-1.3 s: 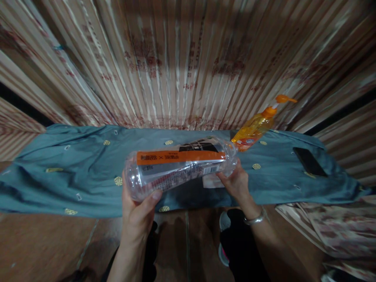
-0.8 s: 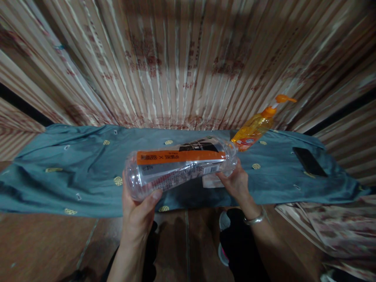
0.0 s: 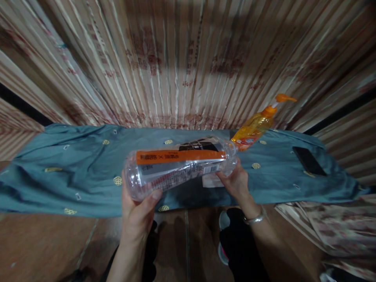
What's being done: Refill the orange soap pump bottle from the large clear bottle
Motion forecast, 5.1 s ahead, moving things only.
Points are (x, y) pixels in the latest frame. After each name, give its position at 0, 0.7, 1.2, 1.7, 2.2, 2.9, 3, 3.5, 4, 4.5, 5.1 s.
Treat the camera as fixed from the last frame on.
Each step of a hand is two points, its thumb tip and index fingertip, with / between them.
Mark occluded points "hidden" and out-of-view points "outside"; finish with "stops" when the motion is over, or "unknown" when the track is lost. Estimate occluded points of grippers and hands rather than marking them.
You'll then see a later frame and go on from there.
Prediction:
left hand: (161, 187)/(137, 155) (162, 186)/(138, 156) (161, 187)/(138, 159) (163, 187)/(141, 161) (162, 188)/(134, 157) (161, 187)/(138, 158) (162, 188)/(138, 158) (162, 189)/(139, 160) (160, 188)/(135, 157) stops

